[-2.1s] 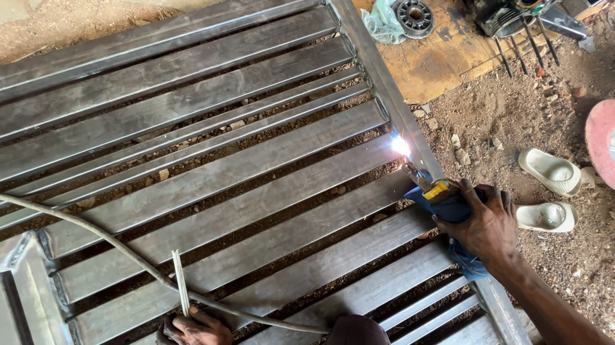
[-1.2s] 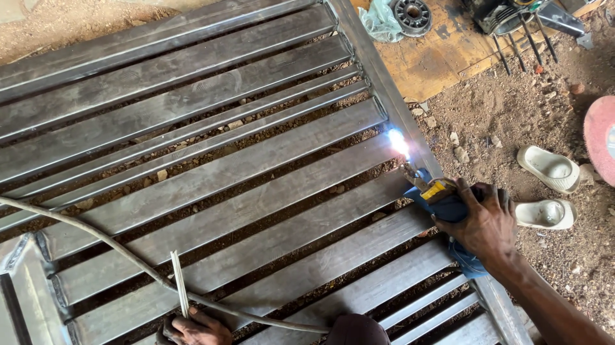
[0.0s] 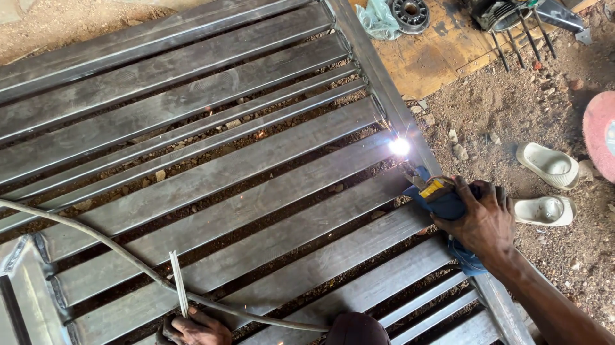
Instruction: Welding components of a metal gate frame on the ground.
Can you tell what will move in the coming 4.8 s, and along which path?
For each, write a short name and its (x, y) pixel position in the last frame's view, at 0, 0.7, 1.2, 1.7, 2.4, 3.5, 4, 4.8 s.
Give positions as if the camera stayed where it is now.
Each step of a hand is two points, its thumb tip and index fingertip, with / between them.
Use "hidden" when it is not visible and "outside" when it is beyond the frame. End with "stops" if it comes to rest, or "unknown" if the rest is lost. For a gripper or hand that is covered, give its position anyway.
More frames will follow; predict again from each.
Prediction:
yellow electrode holder wrapped in blue cloth: (440, 194) (442, 196) (473, 216) (494, 252) (459, 218) stops
bunch of white welding rods: (179, 286) (180, 286) (184, 286) (181, 298) (177, 282) (172, 282) stops
left hand: (190, 306)/(195, 323) (191, 306)/(195, 326) (196, 305)/(192, 321) (192, 312)/(191, 327) (191, 304)/(182, 323) (184, 305)/(186, 324) stops
right hand: (435, 224)/(454, 177) (437, 225)/(457, 177) (462, 250)/(492, 203) (499, 269)/(509, 244) (455, 244)/(463, 198) (452, 250)/(463, 202) stops

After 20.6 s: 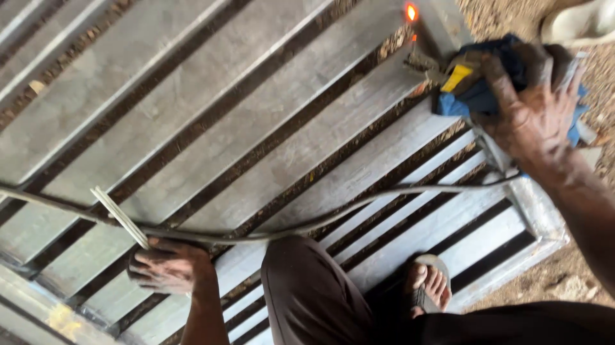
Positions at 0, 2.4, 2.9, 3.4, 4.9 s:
yellow electrode holder wrapped in blue cloth: (471, 84) (470, 94) (467, 95) (469, 94) (571, 183)
bunch of white welding rods: (127, 225) hidden hidden (126, 215) (122, 208)
right hand: (472, 115)/(482, 66) (464, 128)/(484, 66) (462, 129)/(483, 65) (460, 127)/(487, 62) (538, 202)/(566, 184)

